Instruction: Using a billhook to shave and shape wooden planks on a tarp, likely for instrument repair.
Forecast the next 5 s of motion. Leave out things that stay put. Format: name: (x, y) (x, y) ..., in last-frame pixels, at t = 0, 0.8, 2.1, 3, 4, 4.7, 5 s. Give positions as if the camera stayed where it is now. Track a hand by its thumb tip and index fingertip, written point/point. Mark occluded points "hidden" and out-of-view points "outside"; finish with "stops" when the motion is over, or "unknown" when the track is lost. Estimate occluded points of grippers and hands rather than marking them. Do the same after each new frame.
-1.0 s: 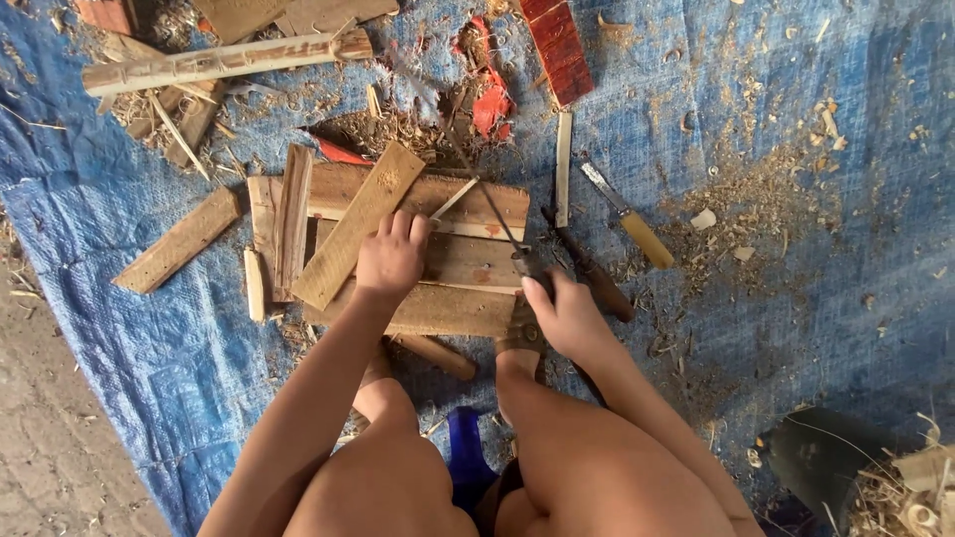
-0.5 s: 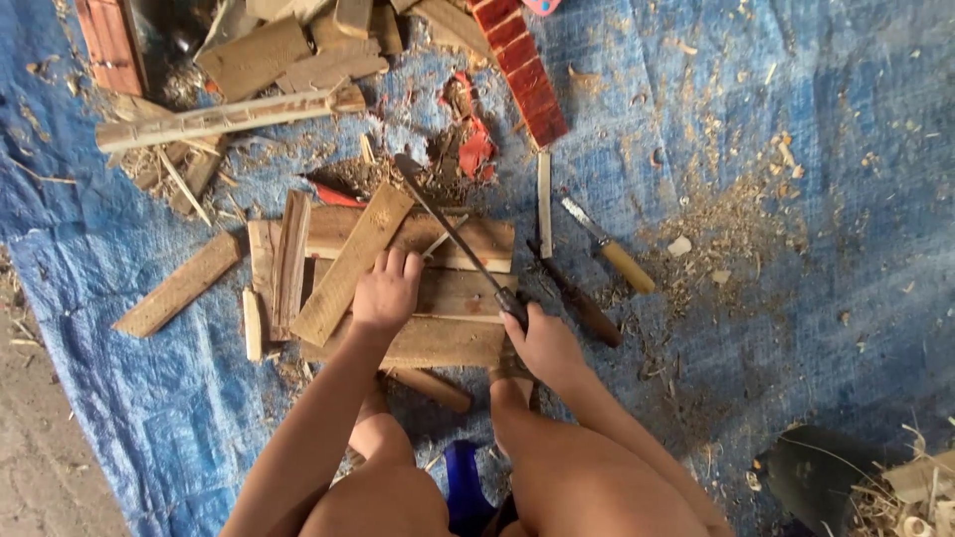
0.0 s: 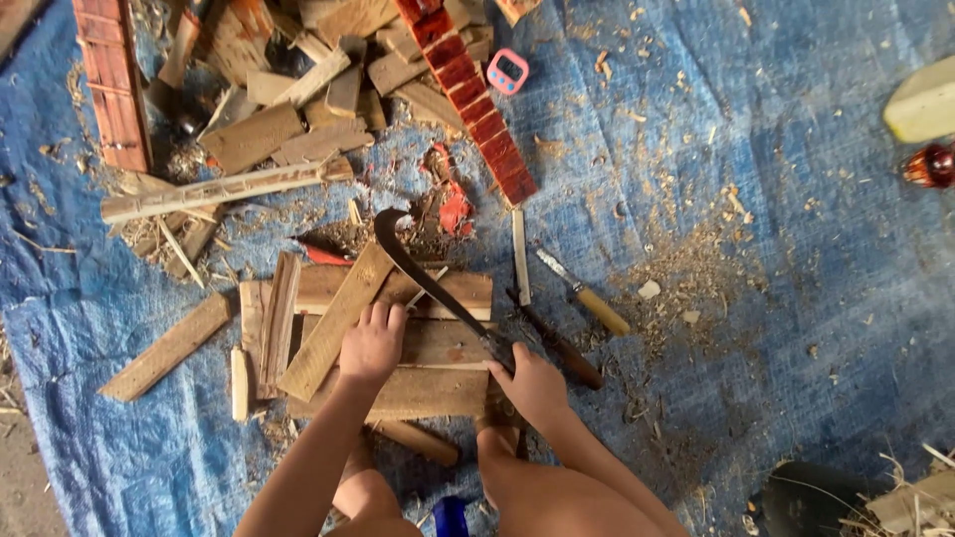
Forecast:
left hand: (406, 322)/(394, 315) (387, 319)/(394, 305) (391, 314)/(395, 295) (397, 310)/(395, 294) stops
right hand: (494, 364)/(519, 350) (495, 355)/(504, 364) stops

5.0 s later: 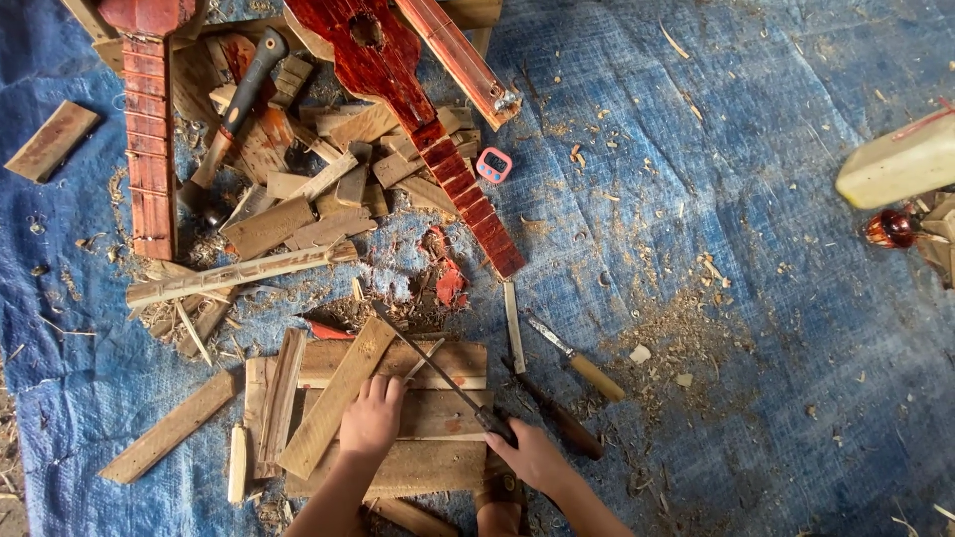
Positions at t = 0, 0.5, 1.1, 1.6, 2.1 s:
left hand: (395, 401)/(392, 385) (397, 402)/(394, 388) (409, 404)/(398, 395) (405, 407)/(399, 401) (405, 409)/(400, 405)
right hand: (490, 437)/(504, 452) (491, 442)/(503, 455) (497, 440)/(509, 441) (503, 436)/(519, 447) (503, 435)/(498, 477)

